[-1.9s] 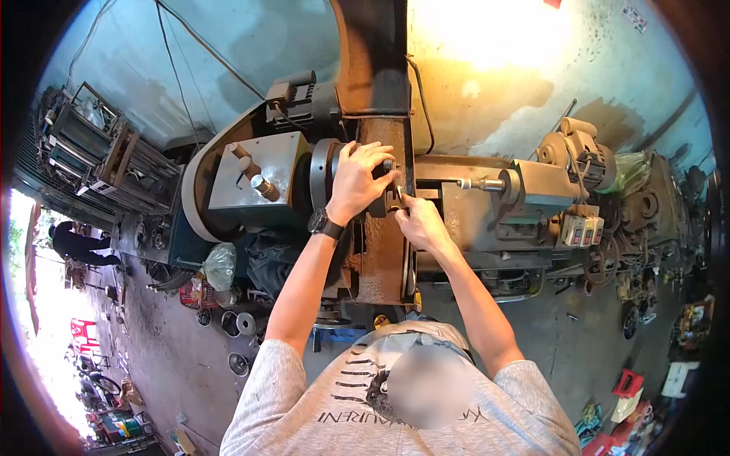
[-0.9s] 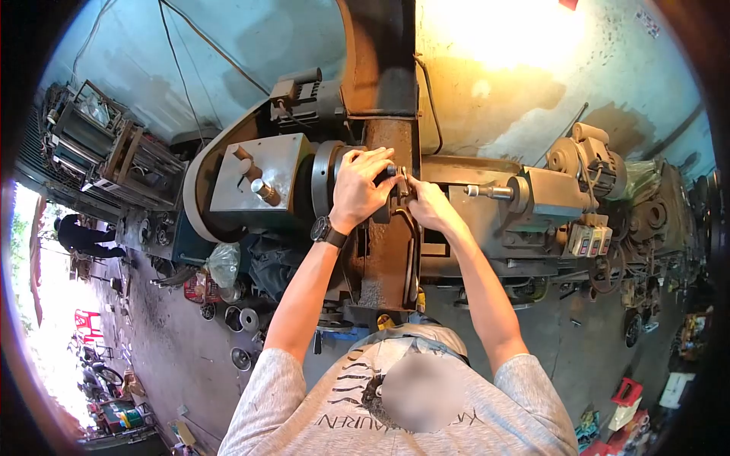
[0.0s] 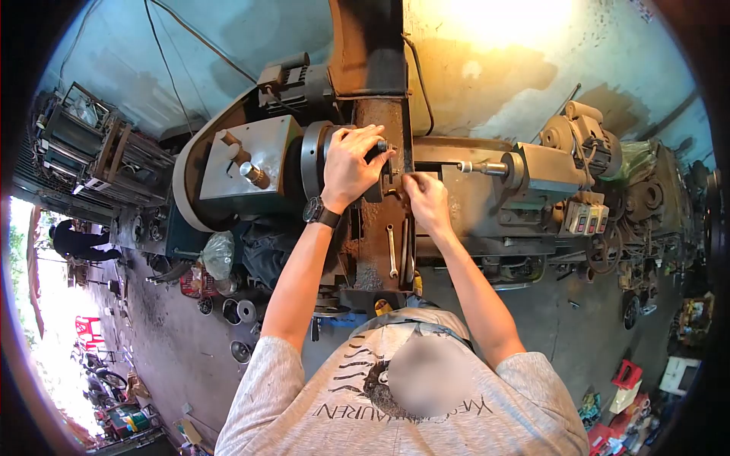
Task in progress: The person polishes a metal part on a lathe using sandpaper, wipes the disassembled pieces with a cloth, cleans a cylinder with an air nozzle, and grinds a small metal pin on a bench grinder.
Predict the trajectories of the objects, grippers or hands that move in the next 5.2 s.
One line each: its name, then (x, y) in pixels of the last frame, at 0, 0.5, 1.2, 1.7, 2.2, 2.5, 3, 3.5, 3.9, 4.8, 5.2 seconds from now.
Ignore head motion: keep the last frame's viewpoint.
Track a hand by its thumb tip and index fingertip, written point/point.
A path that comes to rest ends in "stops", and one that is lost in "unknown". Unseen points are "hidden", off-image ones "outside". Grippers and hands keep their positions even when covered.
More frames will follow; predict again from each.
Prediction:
metal connecting rod: hidden hidden hidden (342, 249) (244, 313) (223, 319) (442, 314) (555, 338) (518, 357) (491, 366) (487, 386)
dark cloth rag: (267, 253) (267, 253) (267, 253) (267, 253) (258, 269) (220, 330) (497, 338) (573, 332) (543, 346) (510, 360) (535, 363)
left hand: (390, 154)/(383, 134) (390, 154)/(383, 136) (390, 155)/(385, 138) (345, 278)/(338, 257) (257, 314)/(255, 303) (240, 312)/(227, 300) (454, 340)/(462, 319) (561, 344)/(565, 323) (528, 364)/(529, 344) (497, 376)/(487, 374) (492, 399)/(488, 396)
right hand: (404, 180)/(402, 186) (403, 147)/(401, 146) (409, 179)/(408, 172) (342, 234)/(344, 226) (256, 252)/(253, 239) (181, 278)/(188, 267) (551, 318)/(543, 281) (602, 312)/(593, 307) (569, 331)/(565, 335) (538, 345)/(520, 337) (552, 354)/(547, 338)

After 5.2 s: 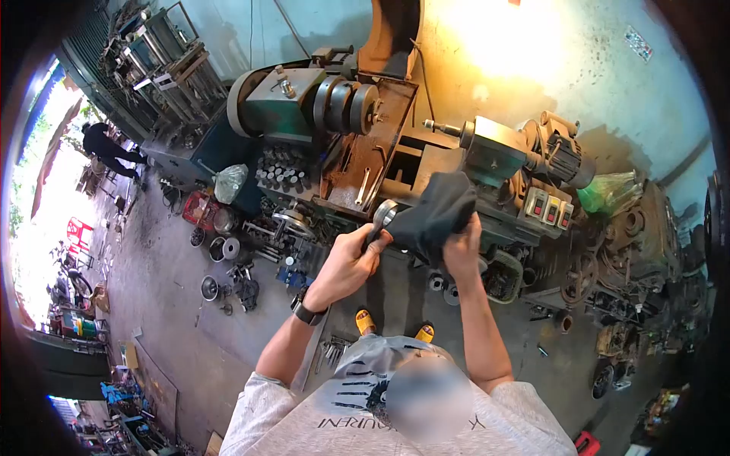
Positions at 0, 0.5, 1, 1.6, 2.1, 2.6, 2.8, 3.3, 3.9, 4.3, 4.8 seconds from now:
metal connecting rod: (381, 220) (427, 204) hidden hidden (423, 208) (219, 171) (257, 146) (257, 148) (289, 122) (369, 121) (366, 123)
shiny cylindrical metal pin: (286, 88) (286, 88) (286, 88) (286, 88) (286, 88) (286, 88) (286, 88) (284, 90) (349, 131) (383, 133) (375, 130)
dark cloth rag: (433, 219) (432, 227) (416, 276) (442, 245) (451, 259) (275, 142) (277, 150) stops
left hand: (385, 239)/(384, 244) (417, 222)/(410, 222) (395, 235)/(391, 229) (389, 250)/(395, 247) (416, 223)/(418, 218) (228, 173)/(230, 168) (257, 155)/(257, 153) (254, 156)/(254, 159) (298, 123)/(296, 108) (362, 117)/(375, 114) (363, 120)/(373, 116)
right hand: (451, 214)/(446, 197) (427, 203)/(430, 195) (416, 245)/(425, 233) (478, 226)/(477, 210) (468, 250)/(455, 241) (283, 128)/(278, 124) (270, 155)/(278, 132) (289, 91)/(288, 86) (344, 133)/(349, 127) (380, 139)/(388, 127) (372, 136)/(379, 124)

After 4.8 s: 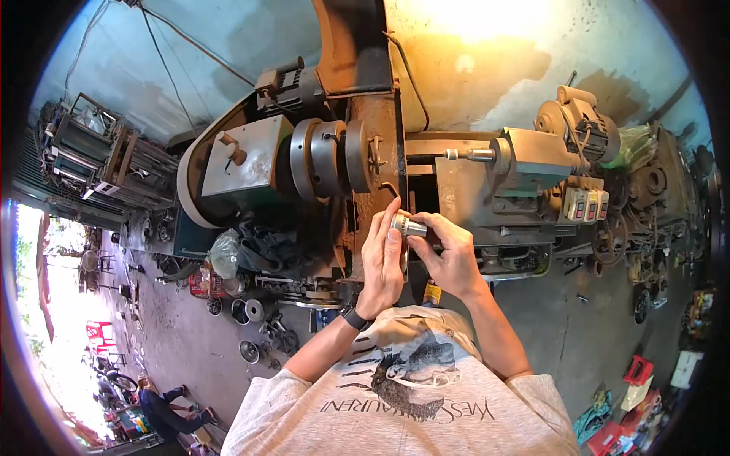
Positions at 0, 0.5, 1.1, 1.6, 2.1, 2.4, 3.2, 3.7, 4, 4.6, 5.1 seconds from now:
metal connecting rod: (398, 223) (411, 217) (410, 246) (397, 250) (387, 253) (365, 221) (298, 227) (280, 287) (283, 368) (340, 447) (326, 451)
shiny cylindrical metal pin: (413, 228) (426, 216) (425, 245) (412, 250) (403, 249) (377, 209) (301, 225) (287, 282) (289, 352) (344, 425) (334, 429)
curved hinged lathe guard: (354, 46) (354, 46) (354, 46) (354, 46) (354, 46) (354, 46) (354, 46) (343, 4) (330, 9) (327, 197) (341, 194)
left hand: (395, 227)/(399, 202) (411, 229)/(405, 206) (417, 257)/(413, 235) (404, 259)/(402, 244) (397, 266)/(395, 252) (365, 228)/(376, 230) (298, 235)/(307, 233) (287, 296)/(293, 297) (301, 367)/(301, 363) (352, 432)/(355, 429) (336, 440)/(353, 434)
right hand: (412, 239)/(416, 218) (437, 216)/(429, 208) (442, 207)/(425, 232) (427, 212)/(417, 234) (429, 216)/(415, 240) (479, 65)/(476, 73) unknown

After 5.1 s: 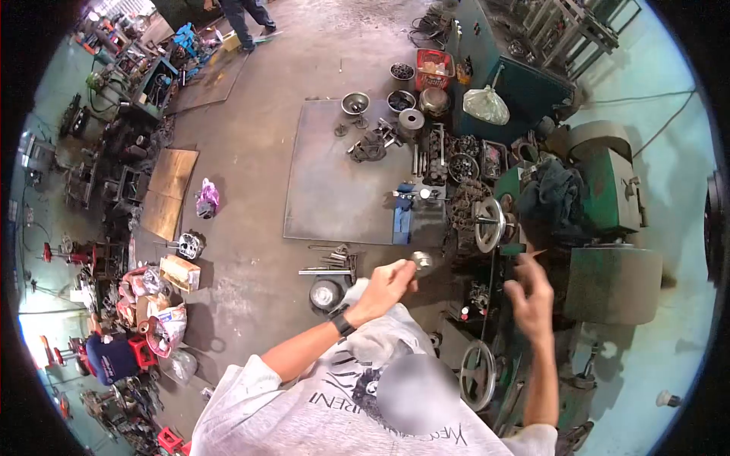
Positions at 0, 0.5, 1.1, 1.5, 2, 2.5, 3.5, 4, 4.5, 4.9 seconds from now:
metal connecting rod: (419, 263) (411, 167) (335, 61) (358, 89) (355, 104) (356, 75) hidden hidden hidden hidden
shiny cylindrical metal pin: (422, 261) (416, 178) (337, 87) (368, 118) (373, 121) (363, 114) outside outside outside outside
left hand: (412, 266)/(411, 283) (411, 179)/(415, 195) (332, 85)/(333, 96) (354, 109)/(353, 113) (351, 109)/(351, 109) (350, 95)/(353, 98) outside outside outside outside
right hand: (515, 283)/(528, 252) (411, 172)/(411, 163) (332, 86)/(337, 84) (375, 119)/(369, 118) (376, 120)/(375, 120) (364, 112)/(364, 114) outside outside outside outside

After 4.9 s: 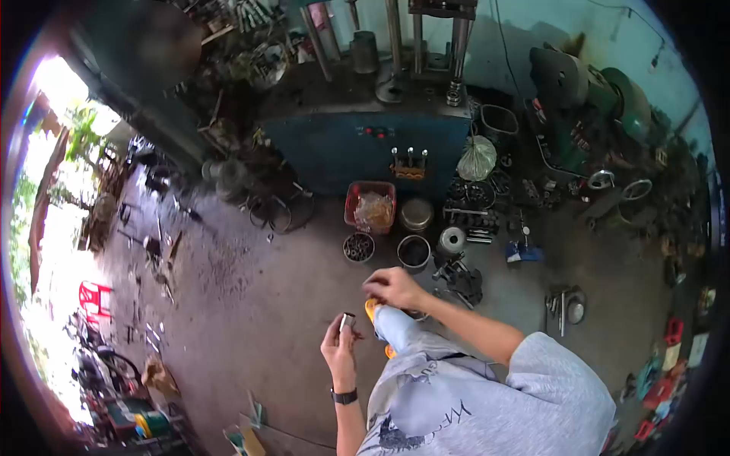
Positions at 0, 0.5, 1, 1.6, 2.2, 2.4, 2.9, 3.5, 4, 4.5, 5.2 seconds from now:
shiny cylindrical metal pin: (347, 323) (323, 191) (329, 144) (302, 99) (252, 128) (242, 138) (229, 153) (228, 163) (237, 164) (243, 152) (317, 109)
thin metal pick tool: hidden hidden (414, 87) (330, 89) (258, 127) (247, 139) (236, 156) (234, 164) (238, 164) (249, 153) (323, 105)
left hand: (344, 325)/(343, 314) (321, 191)/(320, 190) (329, 143)/(326, 145) (295, 102)/(302, 100) (247, 131)/(253, 129) (238, 143)/(242, 140) (226, 160)/(226, 152) (228, 171)/(226, 157) (231, 168)/(238, 157) (233, 144)/(246, 150) (309, 96)/(320, 109)
right hand: (366, 286)/(365, 287) (425, 97)/(426, 97) (414, 87)/(416, 87) (337, 87)/(337, 87) (261, 127)/(262, 127) (249, 139)/(250, 138) (236, 156)/(237, 157) (233, 162)/(234, 165) (238, 163)/(238, 165) (250, 152)/(250, 155) (326, 108)/(326, 107)

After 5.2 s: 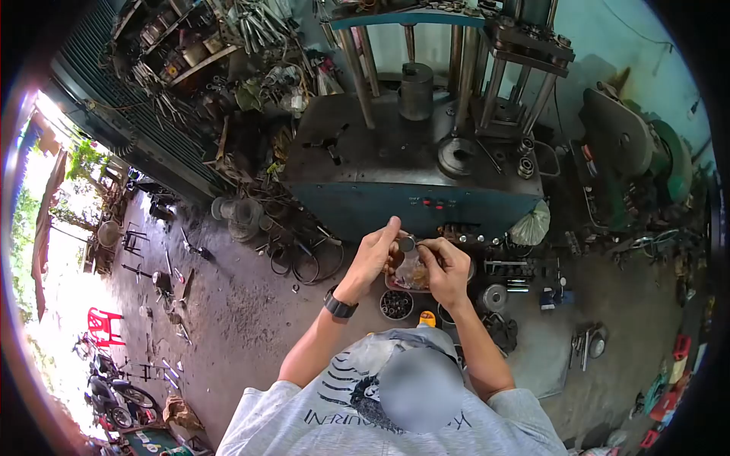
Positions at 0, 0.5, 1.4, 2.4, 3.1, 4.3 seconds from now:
shiny cylindrical metal pin: (406, 244) (463, 209) (381, 206) (138, 290) (112, 240) (105, 229)
thin metal pick tool: (417, 243) (467, 212) (483, 147) hidden hidden hidden
left hand: (395, 226)/(405, 236) (468, 221)/(450, 188) (384, 216)/(364, 190) (140, 291)/(143, 286) (111, 241)/(112, 240) (104, 231)/(106, 229)
right hand: (423, 250)/(422, 247) (471, 215)/(466, 216) (480, 149)/(485, 147) (141, 291)/(136, 285) (113, 234)/(114, 237) (76, 162)/(77, 160)

